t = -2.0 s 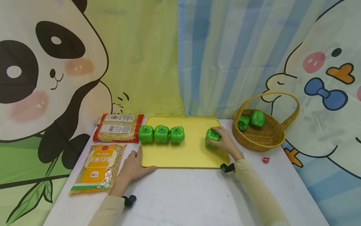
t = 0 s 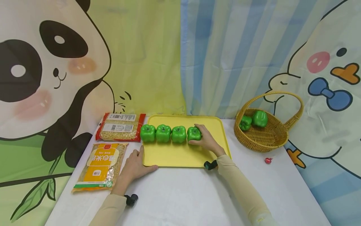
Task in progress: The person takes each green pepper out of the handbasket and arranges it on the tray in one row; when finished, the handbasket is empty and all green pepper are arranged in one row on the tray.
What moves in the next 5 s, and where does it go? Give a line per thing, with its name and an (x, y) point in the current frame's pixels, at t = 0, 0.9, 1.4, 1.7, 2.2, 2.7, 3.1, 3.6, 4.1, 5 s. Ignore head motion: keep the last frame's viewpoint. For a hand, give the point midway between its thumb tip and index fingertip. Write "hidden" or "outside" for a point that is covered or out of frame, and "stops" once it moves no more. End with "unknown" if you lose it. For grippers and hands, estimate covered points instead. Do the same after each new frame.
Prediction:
right hand: (190, 133) (190, 133) (195, 131) (208, 126) (240, 117) (251, 114) (247, 116) (244, 120) stops

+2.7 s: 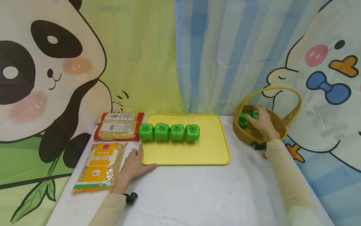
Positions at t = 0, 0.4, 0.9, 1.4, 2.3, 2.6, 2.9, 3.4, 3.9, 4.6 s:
green bell pepper: (243, 119) (243, 119) (244, 118) (243, 119) (243, 118) (245, 116) (249, 116) (251, 118) (237, 124) (213, 133)
right hand: (249, 110) (245, 112) (243, 116) (241, 117) (241, 116) (243, 113) (250, 111) (255, 113) (240, 119) (215, 126)

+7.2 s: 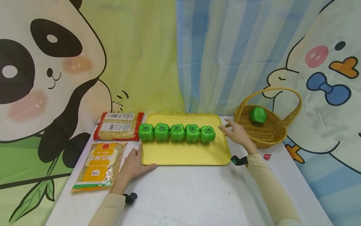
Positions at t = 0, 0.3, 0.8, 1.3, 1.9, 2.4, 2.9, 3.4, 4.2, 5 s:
green bell pepper: (258, 115) (258, 115) (258, 115) (257, 116) (256, 115) (256, 117) (262, 114) (266, 115) (249, 126) (233, 132)
right hand: (221, 123) (238, 116) (258, 103) (260, 103) (257, 109) (258, 112) (264, 108) (269, 111) (251, 122) (230, 128)

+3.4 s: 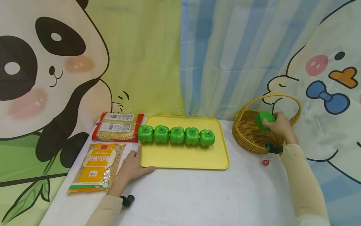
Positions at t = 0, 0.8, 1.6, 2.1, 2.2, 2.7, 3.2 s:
green bell pepper: (266, 121) (249, 131) (233, 137) (225, 139) (224, 139) (220, 138) (220, 138)
right hand: (269, 117) (250, 127) (230, 133) (221, 135) (220, 135) (215, 136) (214, 136)

